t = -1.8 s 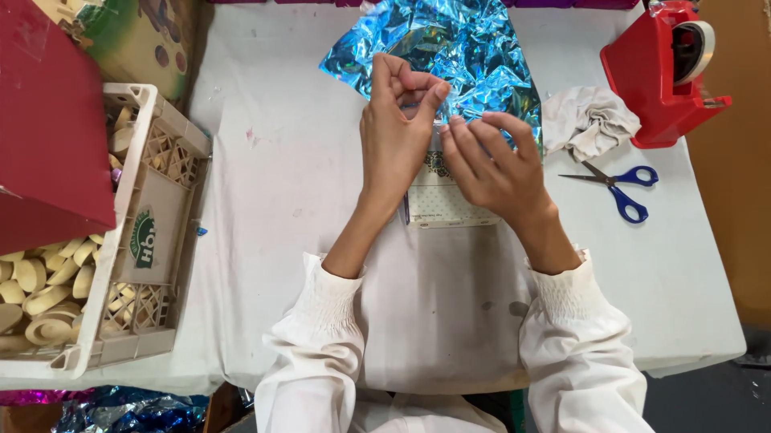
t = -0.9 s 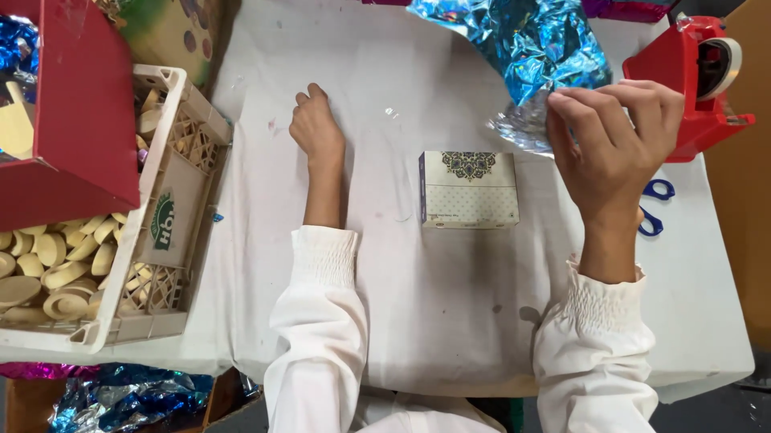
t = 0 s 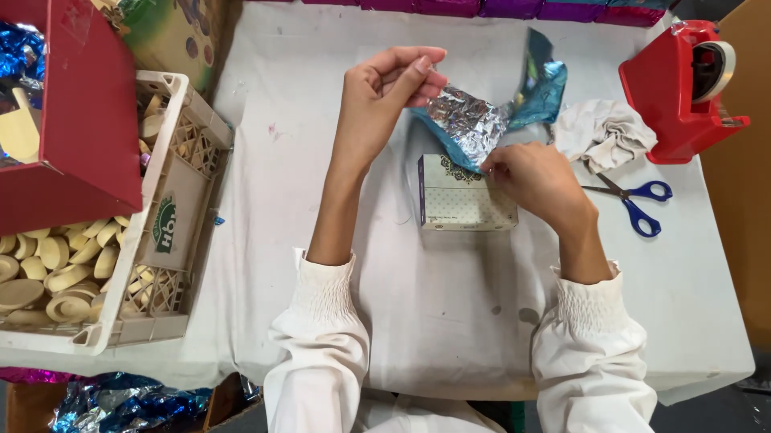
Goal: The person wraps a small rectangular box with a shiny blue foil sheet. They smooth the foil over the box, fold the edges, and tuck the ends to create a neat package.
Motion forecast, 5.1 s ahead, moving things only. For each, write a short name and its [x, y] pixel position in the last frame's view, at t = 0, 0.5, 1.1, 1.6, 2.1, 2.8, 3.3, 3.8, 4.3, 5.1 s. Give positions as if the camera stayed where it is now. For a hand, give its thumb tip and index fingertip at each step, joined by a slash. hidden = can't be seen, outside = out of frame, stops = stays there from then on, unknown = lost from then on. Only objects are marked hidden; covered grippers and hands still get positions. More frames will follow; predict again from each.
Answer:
shiny blue and silver foil sheet: [488, 114] [480, 131] [480, 119] [480, 120] [480, 111] [459, 119] [438, 121] [431, 118] [428, 114] [372, 89]
small patterned cardboard box: [467, 194] [467, 194] [467, 194] [467, 194] [467, 194] [467, 194] [467, 194] [445, 229] [463, 222] [457, 218]
left hand: [422, 61]/[437, 53] [368, 37]/[358, 20] [365, 32]/[364, 11] [316, 71]/[331, 74] [353, 33]/[344, 22] [477, 175]/[474, 134] [475, 185]/[465, 137] [474, 177]/[457, 132] [468, 171]/[451, 127] [413, 129]/[408, 103]
right hand: [496, 173]/[487, 168] [462, 205]/[490, 214] [462, 199]/[500, 209] [461, 199]/[497, 212] [460, 199]/[493, 212] [506, 196]/[504, 174] [513, 173]/[530, 187] [493, 186]/[497, 183] [489, 182]/[497, 156] [473, 239]/[461, 166]

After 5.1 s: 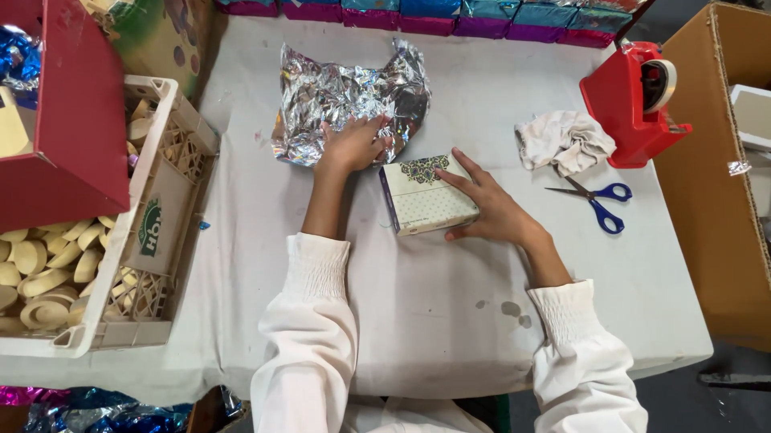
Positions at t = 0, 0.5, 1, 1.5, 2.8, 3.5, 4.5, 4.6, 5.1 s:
shiny blue and silver foil sheet: [349, 102] [338, 109] [356, 105] [364, 103] [429, 159] [435, 156] [446, 168] [446, 183] [446, 210]
small patterned cardboard box: [428, 192] [426, 190] [424, 188] [425, 188] [469, 142] [474, 151] [472, 166] [466, 179] [450, 200]
left hand: [390, 140]/[385, 116] [386, 150]/[376, 121] [392, 154]/[381, 124] [392, 162]/[385, 130] [495, 255]/[485, 196] [481, 255]/[461, 229] [377, 199]/[385, 193] [389, 242]/[397, 236] [426, 251]/[410, 243]
right hand: [449, 243]/[435, 173] [447, 233]/[436, 170] [451, 186]/[462, 157] [449, 192]/[464, 150] [484, 173]/[470, 157] [470, 199]/[460, 162] [518, 159]/[537, 129] [520, 156]/[526, 128] [447, 182]/[454, 157]

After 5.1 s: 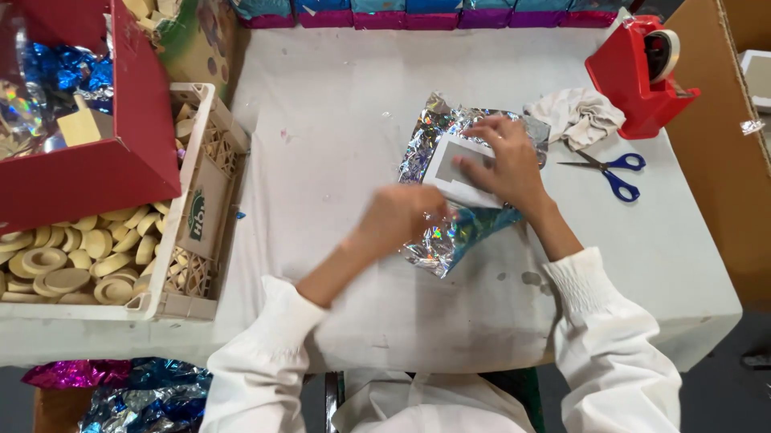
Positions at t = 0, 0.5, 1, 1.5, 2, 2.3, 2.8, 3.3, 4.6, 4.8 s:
shiny blue and silver foil sheet: [464, 183] [456, 188] [460, 186] [462, 172] [471, 172] [463, 174] [466, 177] [466, 177] [462, 168] [460, 154]
small patterned cardboard box: [467, 172] [462, 186] [469, 180] [469, 180] [474, 176] [474, 175] [475, 178] [471, 173] [469, 139] [469, 139]
left hand: [449, 216]/[433, 210] [404, 188]/[409, 172] [404, 186]/[404, 167] [401, 171]/[396, 165] [443, 164]/[442, 157] [422, 145]/[420, 139] [439, 139]/[439, 136] [453, 184]/[450, 165] [457, 248]/[442, 220] [447, 227]/[442, 195]
right hand: [463, 155]/[468, 132] [461, 219]/[458, 168] [537, 174]/[554, 156] [524, 134]/[534, 124] [485, 181]/[493, 149] [484, 182]/[490, 150] [492, 181]/[497, 148] [510, 205]/[501, 171] [516, 249]/[497, 229] [524, 217]/[518, 196]

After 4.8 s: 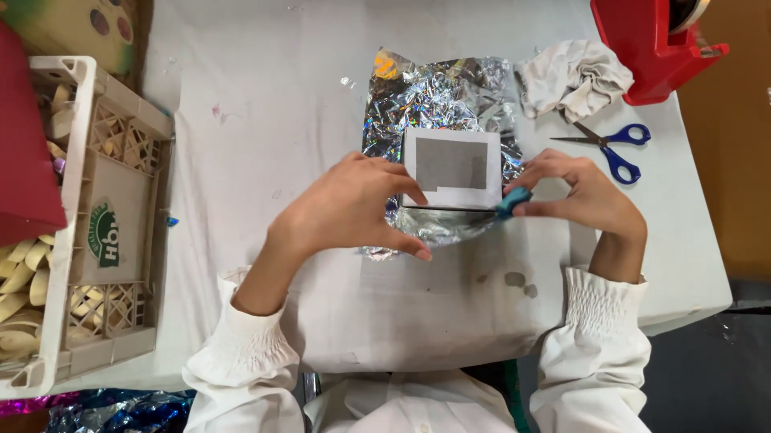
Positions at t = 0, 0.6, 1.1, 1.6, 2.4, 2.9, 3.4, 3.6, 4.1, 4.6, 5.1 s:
small patterned cardboard box: [452, 168] [452, 168] [452, 168] [459, 158] [446, 155] [453, 169] [466, 179] [465, 176] [453, 169] [447, 169] [441, 169]
left hand: [425, 260]/[420, 209] [384, 201]/[404, 178] [376, 163]/[387, 146] [441, 192]/[447, 119] [441, 179]/[436, 135] [360, 237]/[356, 190] [365, 219]/[353, 217] [342, 211]/[344, 208] [448, 206]/[449, 188] [445, 195]/[446, 184] [444, 193]/[445, 181]
right hand: [520, 221]/[513, 196] [532, 190]/[524, 168] [528, 185]/[522, 168] [521, 183]/[517, 163] [456, 203]/[451, 184] [460, 201]/[453, 187] [467, 199]/[458, 184] [465, 197]/[454, 181] [506, 168]/[496, 154] [516, 204]/[511, 189] [513, 215]/[525, 201]

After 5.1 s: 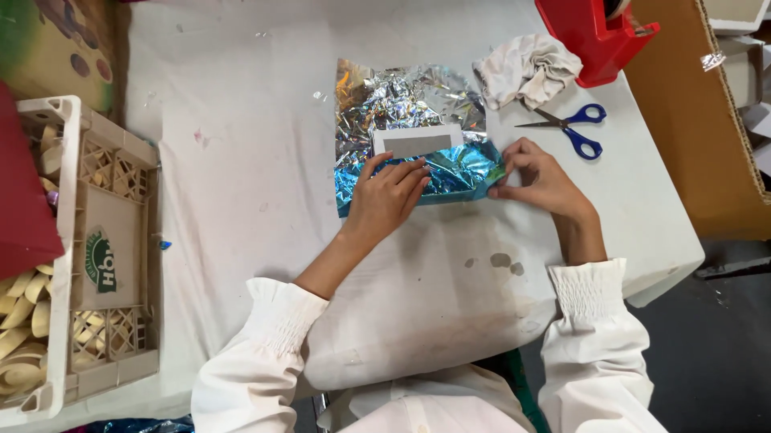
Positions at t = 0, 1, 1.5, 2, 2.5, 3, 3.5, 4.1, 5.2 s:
shiny blue and silver foil sheet: [413, 138] [415, 129] [417, 143] [421, 148] [422, 161] [417, 162] stops
left hand: [426, 181]/[426, 170] [427, 175]/[427, 166] [407, 89]/[401, 35] [412, 83]/[406, 81] [412, 165]/[409, 163] [410, 170]/[412, 166] [408, 162]/[406, 169] [401, 160]/[403, 172] [407, 157]/[403, 169]
right hand: [493, 196]/[501, 182] [437, 201]/[438, 165] [437, 202]/[437, 170] [436, 201]/[436, 167] [435, 197]/[437, 166] [469, 162]/[470, 130] [488, 153]/[474, 127] [503, 163]/[492, 157] [456, 163]/[458, 155]

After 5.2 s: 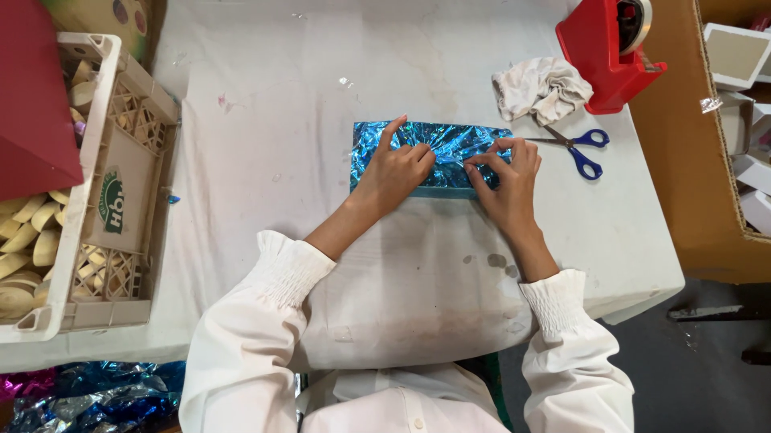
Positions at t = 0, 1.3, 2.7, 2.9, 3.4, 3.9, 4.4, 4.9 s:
left hand: [422, 157]/[417, 169] [432, 174]/[452, 166] [428, 171]/[458, 157] [428, 172]/[457, 157] [428, 172]/[459, 155] stops
right hand: [468, 169]/[472, 161] [469, 173]/[476, 164] [471, 167]/[475, 159] [471, 169]/[473, 162] [477, 178]/[475, 169] [488, 192]/[486, 182] [587, 206]/[588, 201] [610, 207]/[636, 188]

